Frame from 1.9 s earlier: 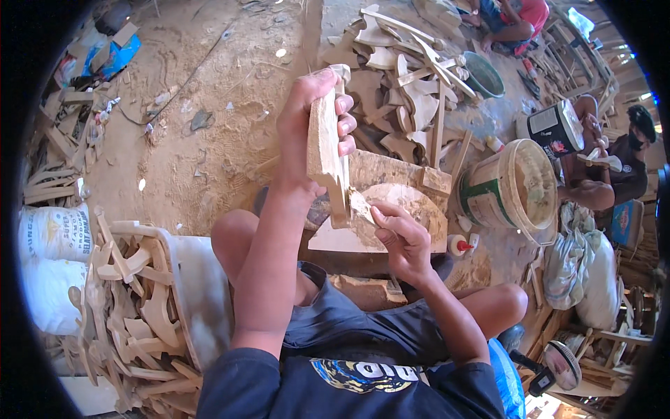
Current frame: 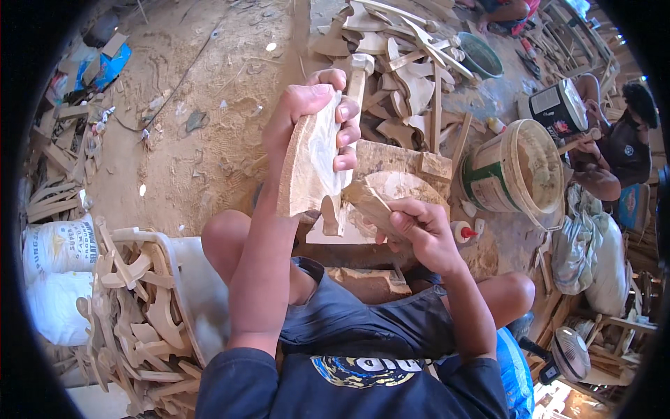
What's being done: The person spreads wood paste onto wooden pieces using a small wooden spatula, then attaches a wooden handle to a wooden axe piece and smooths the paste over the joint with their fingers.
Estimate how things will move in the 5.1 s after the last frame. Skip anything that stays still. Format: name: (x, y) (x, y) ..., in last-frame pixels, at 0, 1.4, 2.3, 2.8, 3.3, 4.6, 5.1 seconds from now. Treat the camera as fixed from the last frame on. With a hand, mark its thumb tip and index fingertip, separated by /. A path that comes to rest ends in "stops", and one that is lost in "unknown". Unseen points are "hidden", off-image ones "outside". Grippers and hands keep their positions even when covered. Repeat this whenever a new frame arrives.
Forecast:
wooden axe with handle: (322, 168) (335, 174) (317, 167) (322, 168) (324, 168) (336, 169) (367, 133)
small wooden spatula: (372, 205) (373, 204) (378, 206) (387, 195) (379, 207) (374, 222) (472, 179)
left hand: (316, 86)/(340, 82) (322, 97)/(353, 92) (283, 84)/(324, 80) (299, 86)/(334, 81) (312, 87)/(341, 85) (333, 98)/(360, 102) (305, 74)/(341, 77)
right hand: (394, 216)/(378, 210) (416, 226)/(394, 203) (399, 219)/(394, 208) (411, 209)/(407, 200) (410, 225)/(404, 211) (406, 238)/(402, 223) (472, 207)/(467, 191)

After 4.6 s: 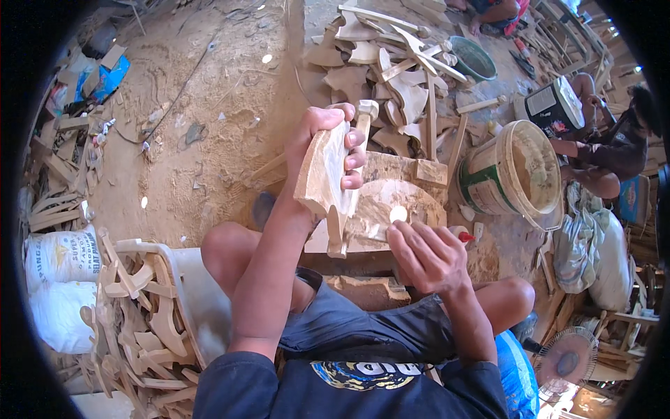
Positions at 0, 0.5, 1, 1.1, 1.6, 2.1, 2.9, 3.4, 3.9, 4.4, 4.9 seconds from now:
wooden axe with handle: (329, 180) (357, 144) (371, 120) (374, 130) (375, 150) (370, 142) (373, 138) (374, 137) (372, 135) (378, 138) (375, 140)
small wooden spatula: (368, 229) (464, 184) (437, 170) (416, 173) (380, 190) (378, 188) (385, 179) (377, 183) (380, 193) (381, 182) (372, 186)
left hand: (324, 112)/(350, 114) (295, 89)/(331, 91) (380, 129)/(355, 110) (380, 137)/(357, 120) (378, 158)/(362, 143) (371, 151)/(357, 138) (367, 147)/(347, 133) (372, 148)/(356, 136) (371, 144)/(354, 132) (376, 149)/(360, 136) (379, 149)/(363, 138)
right hand: (401, 244)/(395, 230) (465, 211)/(459, 196) (448, 199)/(453, 173) (431, 202)/(432, 180) (388, 210)/(389, 193) (388, 205)/(388, 189) (385, 200)/(388, 187) (378, 204)/(381, 194) (382, 209)/(385, 196) (385, 200)/(386, 190) (380, 203)/(379, 195)

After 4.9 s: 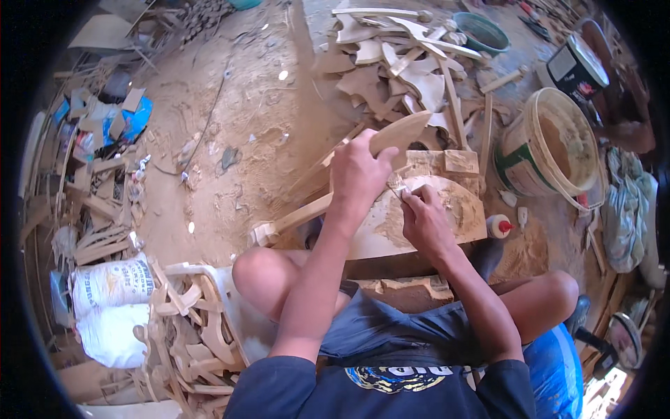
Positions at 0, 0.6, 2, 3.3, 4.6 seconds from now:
wooden axe with handle: (389, 141) (389, 141) (440, 114) (325, 136) (317, 97)
small wooden spatula: (398, 188) (444, 208) (490, 171) (435, 187) (384, 215)
left hand: (394, 150)/(378, 141) (386, 153)/(371, 125) (366, 138)/(383, 144) (337, 131)/(346, 155) (310, 114)/(345, 143)
right hand: (408, 204)/(406, 195) (455, 226)/(452, 219) (433, 194)/(460, 200) (415, 217)/(421, 192) (415, 235)/(405, 219)

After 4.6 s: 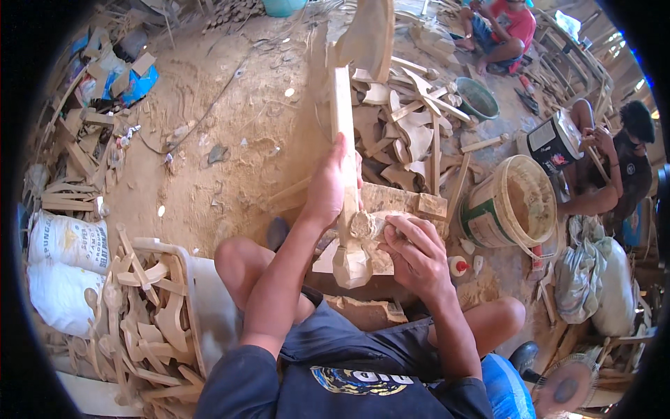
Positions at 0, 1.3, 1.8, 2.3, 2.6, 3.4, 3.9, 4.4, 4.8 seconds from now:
wooden axe with handle: (344, 120) (309, 107) (304, 114) (317, 118) (345, 118) (338, 120) (337, 122) (341, 121) (380, 124)
small wooden spatula: (372, 226) (372, 224) (373, 226) (394, 230) (385, 234) (389, 234) (381, 237) stops
left hand: (336, 132)/(353, 162) (319, 132)/(340, 153) (308, 133)/(334, 149) (311, 129)/(337, 158) (337, 136)/(359, 166) (337, 139)/(358, 163) (341, 145)/(359, 159) (350, 150)/(363, 160) (383, 169)/(377, 176)
right hand: (392, 248)/(389, 231) (384, 249)/(386, 237) (390, 248)/(391, 232) (413, 241)/(413, 233) (401, 234)/(400, 230) (409, 235)/(412, 236) (399, 232)/(401, 243) (400, 237)/(403, 247) (398, 228)/(402, 242)

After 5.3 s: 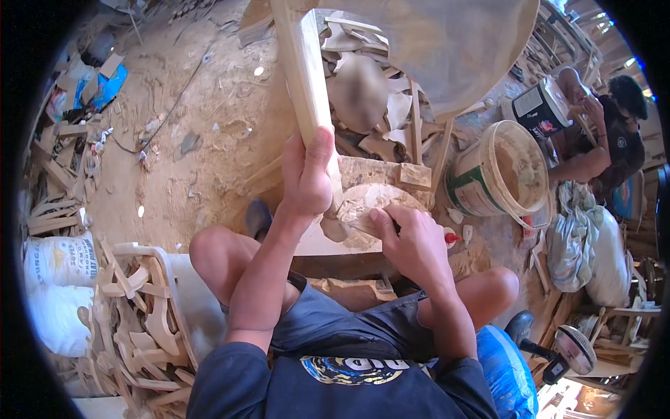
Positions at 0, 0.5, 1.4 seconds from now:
wooden axe with handle: (312, 94) (284, 84) (274, 78)
small wooden spatula: (361, 222) (415, 175) (353, 227)
left hand: (322, 130)/(338, 135) (289, 111)/(314, 124) (272, 98)/(306, 125)
right hand: (378, 213)/(386, 224) (423, 193)/(420, 193) (387, 241)/(378, 234)

